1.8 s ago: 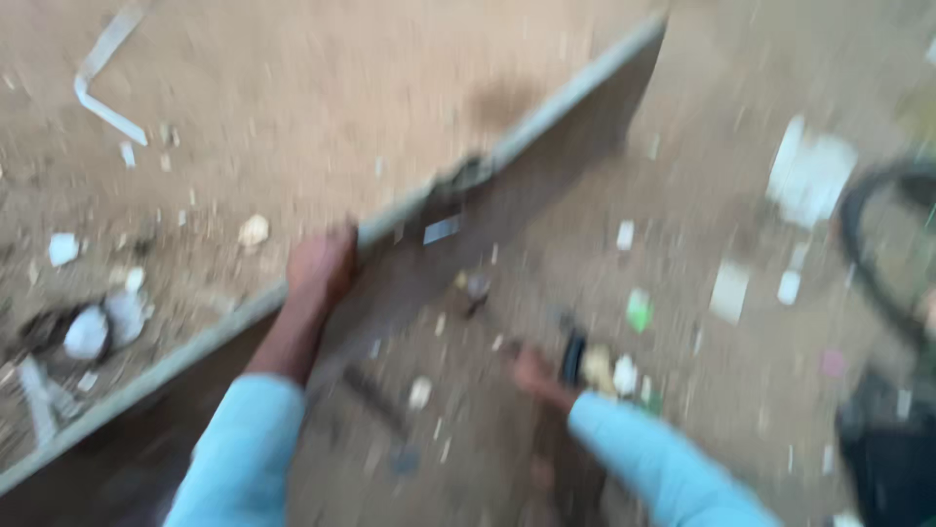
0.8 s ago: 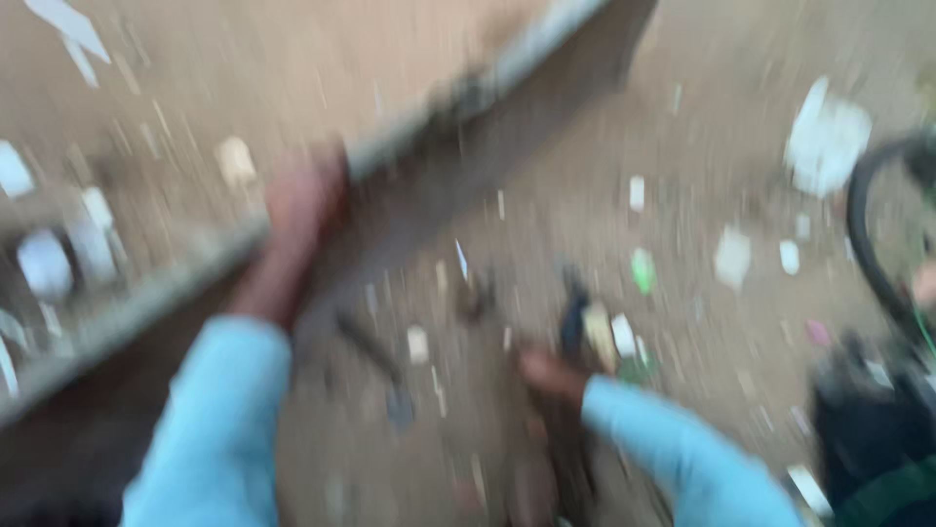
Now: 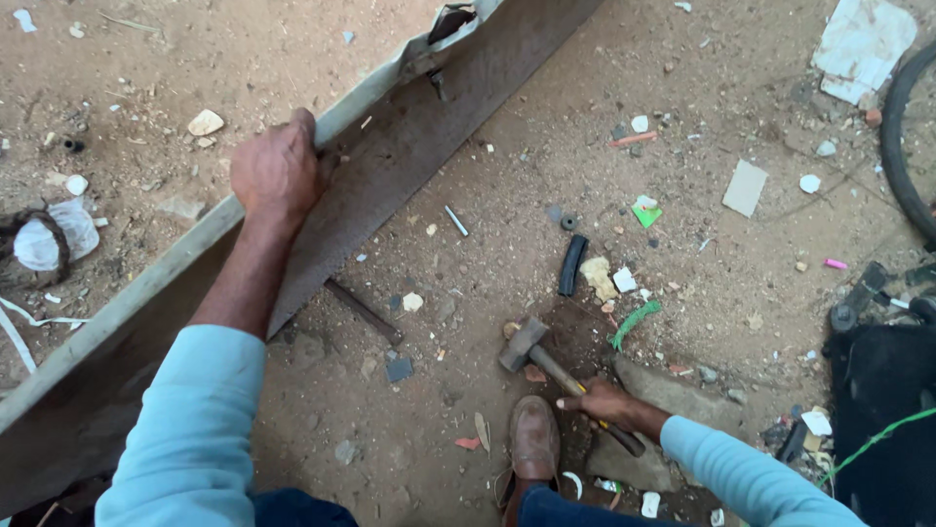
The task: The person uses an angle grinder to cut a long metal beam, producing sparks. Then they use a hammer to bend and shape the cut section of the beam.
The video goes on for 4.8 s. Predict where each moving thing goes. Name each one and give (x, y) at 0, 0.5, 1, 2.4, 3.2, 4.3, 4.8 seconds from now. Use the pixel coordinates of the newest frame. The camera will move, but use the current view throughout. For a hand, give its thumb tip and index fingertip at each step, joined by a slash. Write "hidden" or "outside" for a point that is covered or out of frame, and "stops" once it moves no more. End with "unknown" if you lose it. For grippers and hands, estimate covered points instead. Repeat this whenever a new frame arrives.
long grey metal door panel: (351, 183) (418, 205) (469, 278) (475, 283) (469, 284) (484, 293) (458, 336)
wooden-handled hammer: (563, 381) (563, 368) (573, 387) (568, 404) (570, 390) (563, 401) (563, 401)
left hand: (337, 158)/(297, 150) (380, 222)/(367, 209) (438, 238)/(424, 228) (430, 258)/(421, 233) (430, 258)/(422, 260) (441, 306)/(431, 299) (418, 306)/(405, 294)
right hand: (560, 402)/(574, 409) (563, 392)/(579, 392) (569, 407)/(581, 415) (568, 427)/(579, 435) (574, 411)/(581, 399) (647, 309)/(672, 296) (641, 286)/(649, 259)

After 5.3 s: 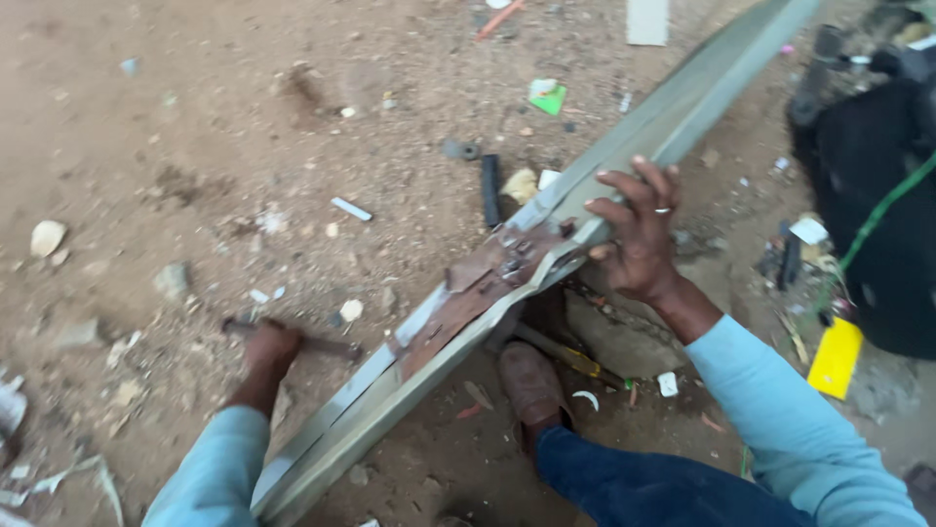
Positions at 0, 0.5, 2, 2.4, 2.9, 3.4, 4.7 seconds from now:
long grey metal door panel: (468, 307) (468, 311) (425, 327) (393, 327) (441, 301) (455, 283) (364, 329)
wooden-handled hammer: (553, 347) (553, 347) (553, 347) (553, 347) (553, 347) (553, 347) outside
rusty iron chisel: (292, 338) (299, 266) (812, 387) (715, 328) (593, 307) (556, 285) (540, 400)
left hand: (298, 336)/(274, 329) (288, 260)/(272, 245) (554, 350)/(557, 347) (514, 283)/(520, 261) (476, 247)/(469, 181) (462, 229)/(449, 175) (510, 215)/(481, 173)
right hand: (593, 250)/(592, 205) (588, 237)/(581, 197) (534, 191)/(531, 155) (530, 186)/(525, 152) (517, 181)/(515, 148) (547, 239)/(557, 198) outside

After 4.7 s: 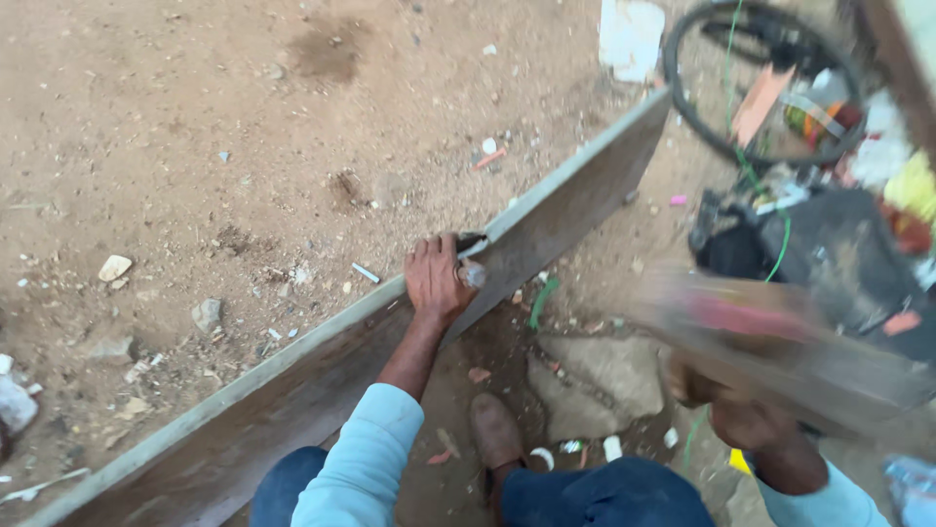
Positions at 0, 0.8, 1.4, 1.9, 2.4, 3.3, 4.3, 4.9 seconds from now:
long grey metal door panel: (380, 337) (370, 363) (374, 374) (364, 370) (394, 348) (384, 339) (380, 273) (470, 160)
wooden-handled hammer: (746, 359) (669, 326) (547, 327) (574, 407) (571, 447) (594, 437) stops
rusty iron chisel: (468, 272) (481, 294) (468, 296) (438, 291) (421, 280) (391, 347) (368, 254) (569, 213)
left hand: (470, 269)/(454, 246) (467, 292)/(444, 268) (471, 300)/(441, 275) (455, 288)/(440, 262) (443, 289)/(440, 253) (376, 353)/(370, 318) (342, 201)/(342, 176) (520, 92)/(589, 35)
right hand: (719, 387)/(685, 347) (604, 362)/(598, 348) (592, 348)/(594, 349) (572, 427)/(583, 434) (570, 477)/(580, 465) (493, 266)/(490, 240) (493, 234)/(511, 208) (581, 236)/(591, 221)

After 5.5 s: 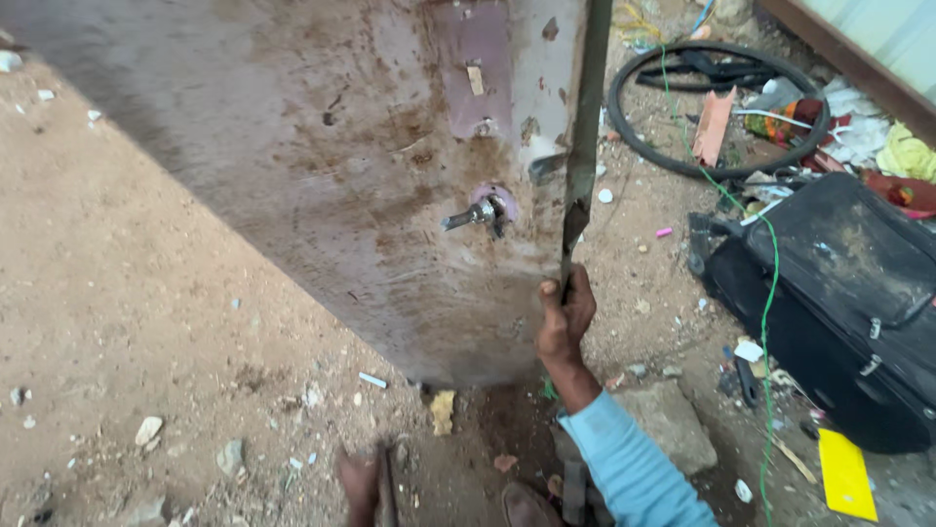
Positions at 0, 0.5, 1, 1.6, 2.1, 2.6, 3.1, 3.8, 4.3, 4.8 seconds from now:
long grey metal door panel: (366, 161) (368, 143) (273, 289) (324, 380) (329, 408) (311, 447) (301, 450) (283, 461) (291, 450) (286, 451)
wooden-handled hammer: (576, 490) (576, 490) (576, 490) (576, 490) (576, 490) outside outside (382, 453) (386, 434) (400, 417)
rusty iron chisel: (386, 483) outside stops
left hand: (370, 424)/(334, 421) (232, 261)/(265, 291) (103, 321)/(85, 347) (310, 360)/(290, 366) (314, 408)/(295, 391) (290, 434)/(280, 427) (285, 449)/(277, 428) (263, 470)/(258, 444) (266, 458)/(262, 437) (263, 462)/(257, 443)
right hand: (551, 281)/(552, 284) (553, 258)/(550, 242) (381, 363)/(378, 376) (504, 470)/(504, 458) outside/(618, 523) outside outside/(589, 515) (434, 459)/(441, 441) (456, 431)/(458, 447) (433, 421)/(440, 436)

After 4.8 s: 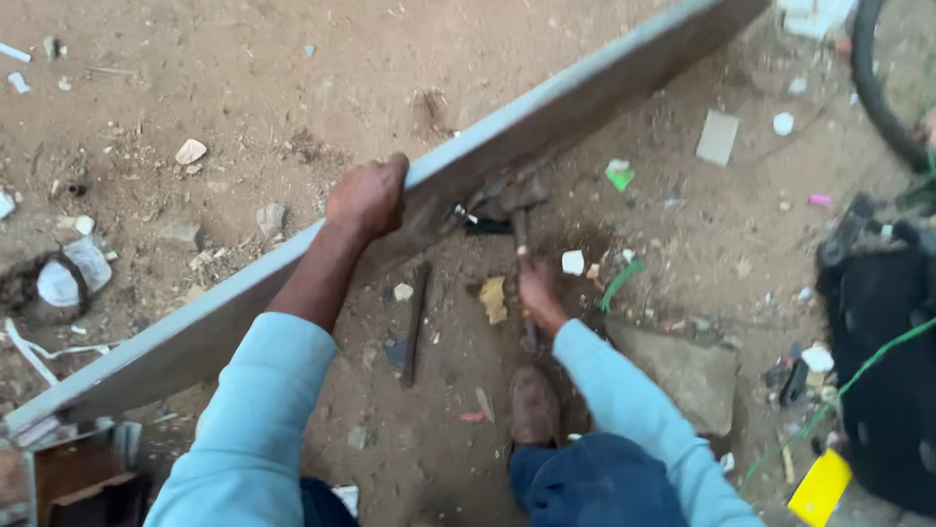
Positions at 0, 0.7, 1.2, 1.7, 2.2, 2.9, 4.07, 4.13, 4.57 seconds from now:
long grey metal door panel: (417, 212) (418, 237) (406, 221) (403, 222) (397, 214) (408, 218) (428, 204) (427, 193) outside
wooden-handled hammer: (522, 246) (506, 309) (793, 248) (501, 288) (773, 245) (527, 323) (584, 350) stops
left hand: (395, 208)/(397, 189) (400, 200)/(396, 189) (380, 203)/(376, 179) (377, 207)/(372, 181) (372, 206)/(365, 178) (385, 207)/(376, 178) (424, 231)/(435, 197) (437, 261)/(436, 229) (440, 227)/(394, 201)
right hand: (524, 266)/(519, 282) (502, 307)/(498, 324) (746, 278)/(703, 242) (500, 301)/(497, 322) (638, 266)/(615, 244) (514, 341)/(521, 350) (489, 172)/(473, 146) (486, 159)/(471, 130) outside

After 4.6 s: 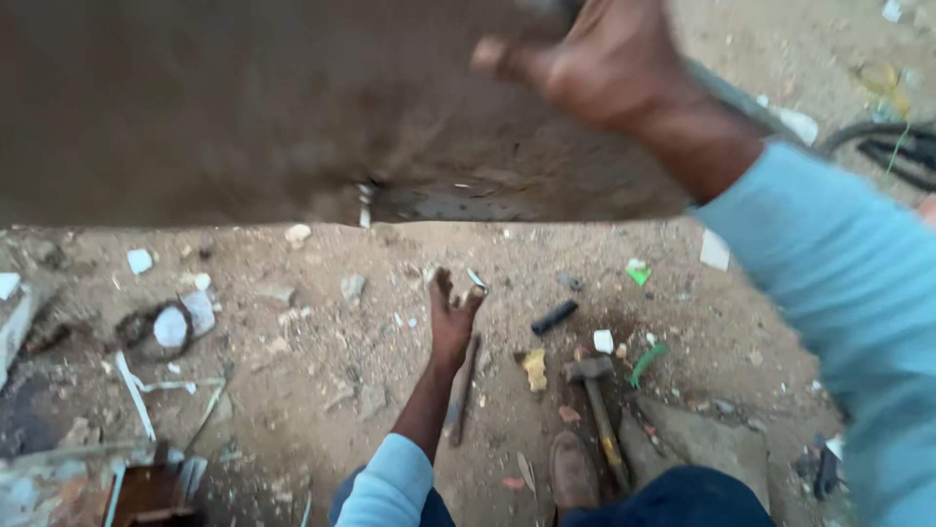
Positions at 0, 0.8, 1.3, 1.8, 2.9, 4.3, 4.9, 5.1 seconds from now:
long grey metal door panel: (380, 110) (641, 149) (560, 210) (489, 293) (471, 295) (458, 297) (452, 308) (453, 297)
wooden-handled hammer: (600, 413) (600, 413) (600, 413) (626, 404) (790, 302) (608, 370) (548, 382) (566, 386)
left hand: (484, 292)/(444, 269) (565, 135)/(536, 142) (495, 188)/(511, 200) (459, 293)/(465, 288) (430, 289)/(428, 278) (430, 287)/(426, 268) (430, 279)/(425, 256) (423, 279)/(418, 261)
right hand: (477, 97)/(483, 36) (889, 96)/(842, 51) (610, 249)/(592, 257) (609, 468)/(639, 444) (714, 376)/(705, 335) (605, 379)/(595, 395) (533, 373)/(546, 366) (559, 397)/(559, 411)

